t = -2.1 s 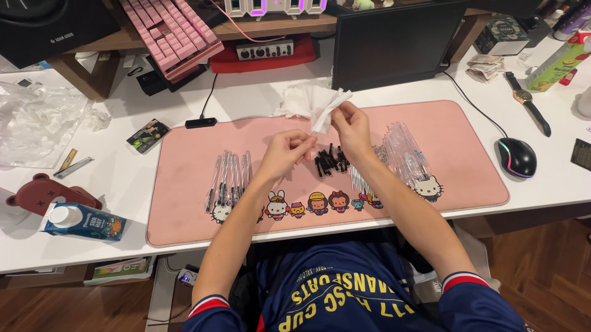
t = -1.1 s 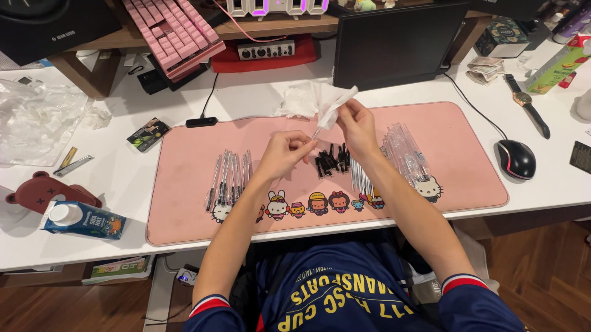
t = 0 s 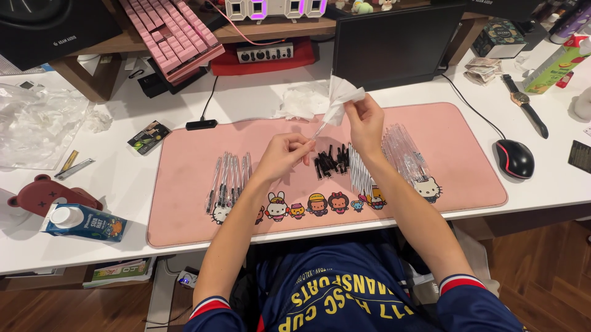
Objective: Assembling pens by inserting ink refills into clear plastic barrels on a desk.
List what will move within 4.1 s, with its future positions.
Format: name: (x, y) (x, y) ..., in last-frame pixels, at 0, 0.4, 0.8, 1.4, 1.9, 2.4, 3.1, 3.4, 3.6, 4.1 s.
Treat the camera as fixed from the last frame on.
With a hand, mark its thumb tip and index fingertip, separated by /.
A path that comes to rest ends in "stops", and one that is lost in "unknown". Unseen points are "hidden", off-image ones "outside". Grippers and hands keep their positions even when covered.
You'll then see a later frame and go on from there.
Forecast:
white tissue wipe: (341, 98) (373, 75) (356, 82) (344, 122) stops
clear plastic pen barrel: (320, 129) (310, 117) (304, 103) (301, 103) (300, 101) (301, 102) (301, 102) (303, 103) (308, 108) (324, 124)
small clear pen tip: hidden hidden hidden hidden hidden hidden (350, 118) (343, 99) (345, 98) (351, 99)
left hand: (314, 145)/(315, 151) (307, 136)/(312, 137) (300, 131)/(304, 135) (296, 130)/(300, 129) (295, 130)/(299, 128) (295, 130)/(300, 129) (295, 130)/(299, 129) (297, 132)/(301, 130) (301, 136)/(304, 134) (309, 145)/(313, 143)
right hand: (346, 99)/(345, 93) (386, 76)/(385, 74) (355, 81)/(363, 85) (370, 153)/(378, 152) (374, 163)/(380, 162) (377, 162)/(383, 164) (352, 120)/(355, 114) (347, 103)/(348, 93) (348, 102)/(348, 96) (356, 97)/(352, 95)

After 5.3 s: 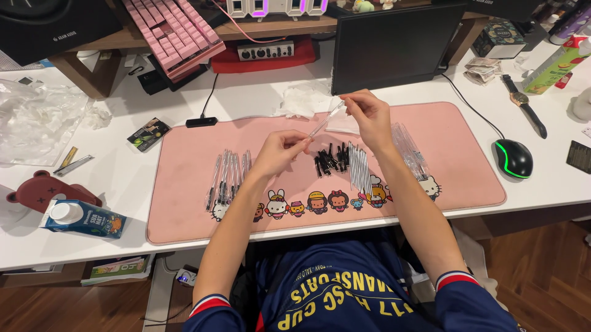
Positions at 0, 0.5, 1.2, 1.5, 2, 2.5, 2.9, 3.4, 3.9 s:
clear plastic pen barrel: (324, 123) (325, 123) (323, 128) (318, 132) (314, 137) (312, 137) (302, 145) (289, 154) (288, 154)
small clear pen tip: (343, 102) (342, 103) (330, 106) (323, 114) (317, 124) (314, 116) (306, 129) hidden hidden
left hand: (309, 144)/(314, 141) (311, 146)/(316, 143) (317, 155)/(319, 153) (316, 142)/(320, 144) (316, 145)/(319, 142) (316, 146)/(315, 142) (306, 149)/(304, 144) (294, 156)/(288, 138) (296, 153)/(288, 139)
right hand: (347, 101)/(341, 96) (346, 101)/(340, 97) (327, 115)/(325, 97) (319, 124)/(315, 108) (314, 132)/(310, 114) (324, 123)/(318, 105) (371, 120)/(371, 115) (371, 161)/(375, 164) (371, 161)/(377, 165)

